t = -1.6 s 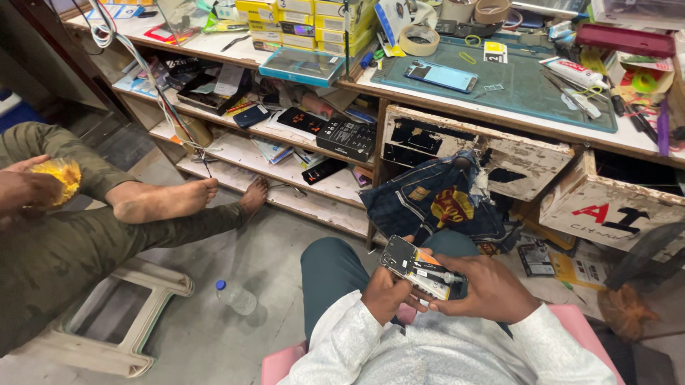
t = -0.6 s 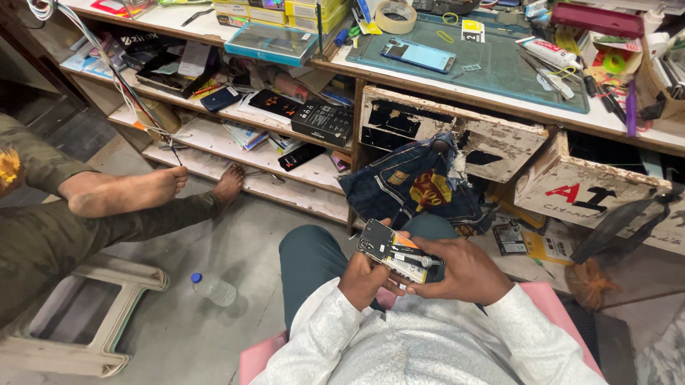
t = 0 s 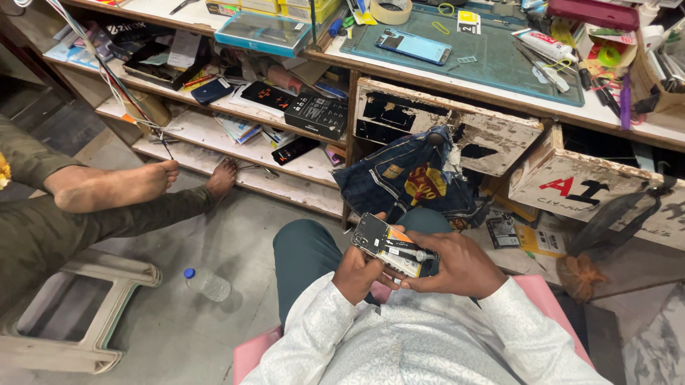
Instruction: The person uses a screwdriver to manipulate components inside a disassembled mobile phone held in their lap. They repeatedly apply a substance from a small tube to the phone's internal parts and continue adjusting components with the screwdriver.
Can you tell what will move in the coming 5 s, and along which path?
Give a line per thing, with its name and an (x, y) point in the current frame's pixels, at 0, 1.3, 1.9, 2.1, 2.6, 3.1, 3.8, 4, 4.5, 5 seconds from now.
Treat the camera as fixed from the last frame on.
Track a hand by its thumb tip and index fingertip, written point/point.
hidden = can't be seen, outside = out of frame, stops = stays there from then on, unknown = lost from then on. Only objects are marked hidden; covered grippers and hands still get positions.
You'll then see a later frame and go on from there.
disassembled mobile phone: (394, 247) (408, 250) (414, 261) (416, 261) (412, 258) (409, 276) (406, 287) stops
grey precision screwdriver: (408, 252) hidden (506, 217) (491, 220) (460, 212) (453, 231) (439, 225) (437, 226) (431, 231) (430, 235)
left hand: (378, 261)/(381, 215) (398, 256)/(390, 218) (405, 261)/(402, 225) (405, 262)/(404, 225) (399, 264)/(400, 223) (398, 258)/(413, 236) (403, 256)/(420, 250) (405, 258)/(420, 251) stops

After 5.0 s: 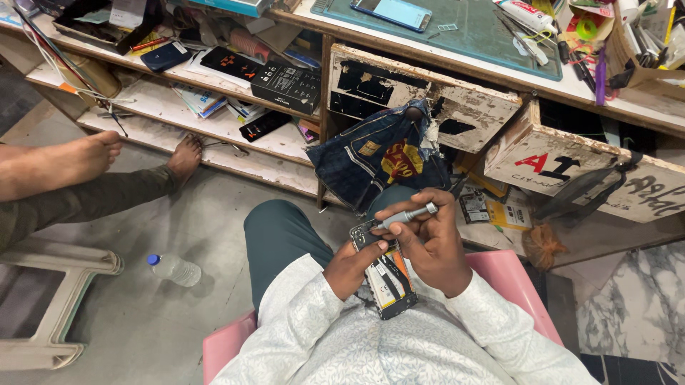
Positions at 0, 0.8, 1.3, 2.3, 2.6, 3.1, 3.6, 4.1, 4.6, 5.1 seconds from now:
grey precision screwdriver: (406, 217) (399, 218) (397, 221) (393, 228) (393, 228) (393, 228) (394, 223) (390, 229) (392, 226) (393, 223)
right hand: (396, 227)/(414, 198) (390, 230)/(404, 202) (388, 232)/(398, 196) (387, 238)/(390, 203) (386, 239)/(388, 202) (387, 237)/(390, 200) (391, 234)/(400, 193) (387, 237)/(395, 201) stops

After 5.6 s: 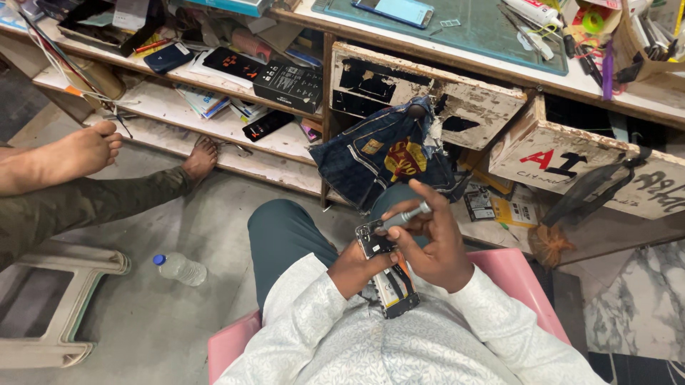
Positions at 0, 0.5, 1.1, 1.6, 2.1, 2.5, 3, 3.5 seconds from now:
grey precision screwdriver: (402, 217) (396, 222) (393, 229) (390, 238) (397, 229) (420, 214) (418, 217) (409, 222)
left hand: (394, 256)/(400, 242) (396, 266)/(398, 231) (394, 266)/(399, 223) (394, 265)/(398, 235) (398, 263)/(400, 237) (394, 255)/(398, 225) stops
right hand: (393, 231)/(410, 184) (390, 237)/(402, 187) (389, 245)/(394, 197) (383, 254)/(385, 219) (386, 242)/(393, 203) (406, 226)/(422, 184) (402, 227)/(415, 187) (396, 236)/(407, 204)

